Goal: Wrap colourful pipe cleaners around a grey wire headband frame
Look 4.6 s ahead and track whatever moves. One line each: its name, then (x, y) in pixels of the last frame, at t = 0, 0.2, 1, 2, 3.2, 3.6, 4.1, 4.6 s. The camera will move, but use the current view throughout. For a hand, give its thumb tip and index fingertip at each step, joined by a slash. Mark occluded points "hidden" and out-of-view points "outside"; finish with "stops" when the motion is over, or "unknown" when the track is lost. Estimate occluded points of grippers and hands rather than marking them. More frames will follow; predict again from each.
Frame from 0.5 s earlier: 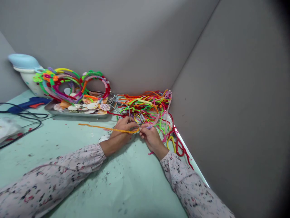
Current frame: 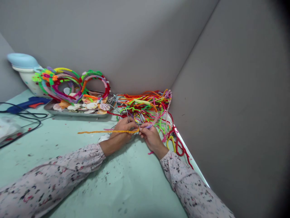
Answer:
partly wrapped wire headband: (143, 113) (143, 113) (144, 114) (142, 115) (138, 118) stops
orange pipe cleaner: (109, 131) (109, 132) (109, 137) (108, 138) (108, 136) (108, 137) (108, 138) (107, 127)

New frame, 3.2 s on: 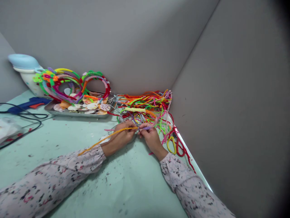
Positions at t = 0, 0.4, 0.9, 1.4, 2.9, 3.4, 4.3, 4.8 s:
orange pipe cleaner: (108, 137) (108, 137) (108, 138) (108, 128) (108, 127) (107, 127) (107, 124) (108, 124)

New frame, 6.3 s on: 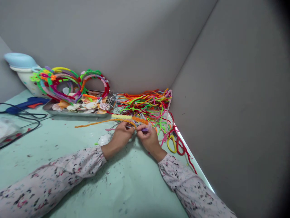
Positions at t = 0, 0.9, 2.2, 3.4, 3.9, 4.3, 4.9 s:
partly wrapped wire headband: (132, 121) (132, 120) (148, 114) (146, 120) (145, 123) stops
orange pipe cleaner: (106, 121) (107, 119) (129, 117) (116, 115) (116, 114) (114, 118) (113, 119)
left hand: (134, 128)/(134, 127) (134, 128)/(135, 124) (137, 129)/(139, 127) (136, 127)/(140, 126) (136, 127)/(140, 127) (136, 126)/(140, 126) (136, 126)/(137, 128)
right hand: (140, 132)/(137, 130) (138, 132)/(136, 130) (144, 127)/(143, 125) (141, 126)/(141, 125) (140, 125)/(139, 128) (140, 126)/(140, 125) (141, 125)/(140, 130)

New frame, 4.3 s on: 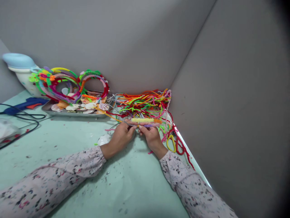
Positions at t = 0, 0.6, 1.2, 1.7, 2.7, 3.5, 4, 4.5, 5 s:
left hand: (136, 126)/(139, 126) (135, 126)/(137, 128) (135, 126)/(138, 127) (135, 126)/(138, 126) (133, 127)/(137, 130) (133, 129)/(135, 131) (132, 129)/(135, 129) unknown
right hand: (139, 126)/(140, 125) (140, 126)/(139, 130) (138, 126)/(137, 127) (139, 126)/(138, 127) (139, 126)/(138, 127) (139, 127)/(138, 131) stops

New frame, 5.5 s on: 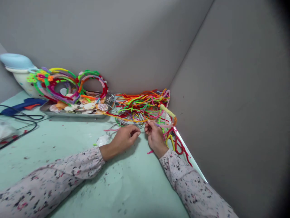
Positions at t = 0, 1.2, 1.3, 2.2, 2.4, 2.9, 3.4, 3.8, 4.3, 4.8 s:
partly wrapped wire headband: (162, 117) (148, 113) (148, 113) (148, 114) (148, 114) (148, 115) (147, 114) (146, 114) stops
orange pipe cleaner: (121, 117) (108, 128) (108, 128) (109, 137) (109, 138) (109, 140) (108, 141) (108, 137) (108, 125) (109, 132)
left hand: (137, 132)/(140, 133) (135, 126)/(137, 130) (136, 126)/(137, 130) (135, 127)/(137, 129) (135, 127)/(137, 129) (135, 127)/(137, 128) (135, 127)/(136, 130) (137, 127)/(136, 130) (134, 126)/(135, 130) (136, 127)/(137, 129)
right hand: (149, 121)/(148, 123) (139, 126)/(139, 128) (140, 126)/(139, 128) (140, 126)/(139, 129) (139, 126)/(138, 129) (139, 126)/(139, 129) (139, 126)/(138, 129) stops

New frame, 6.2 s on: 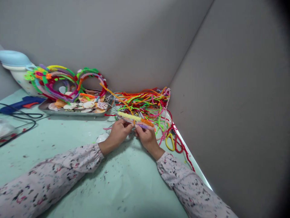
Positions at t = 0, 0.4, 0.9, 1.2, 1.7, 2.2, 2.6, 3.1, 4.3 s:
partly wrapped wire headband: (135, 121) (135, 120) (137, 124) (135, 124) (131, 124) (134, 122) (130, 124) (129, 125) (133, 127)
orange pipe cleaner: (119, 99) (119, 100) (115, 105) (118, 104) (121, 106) (118, 105) (118, 110) stops

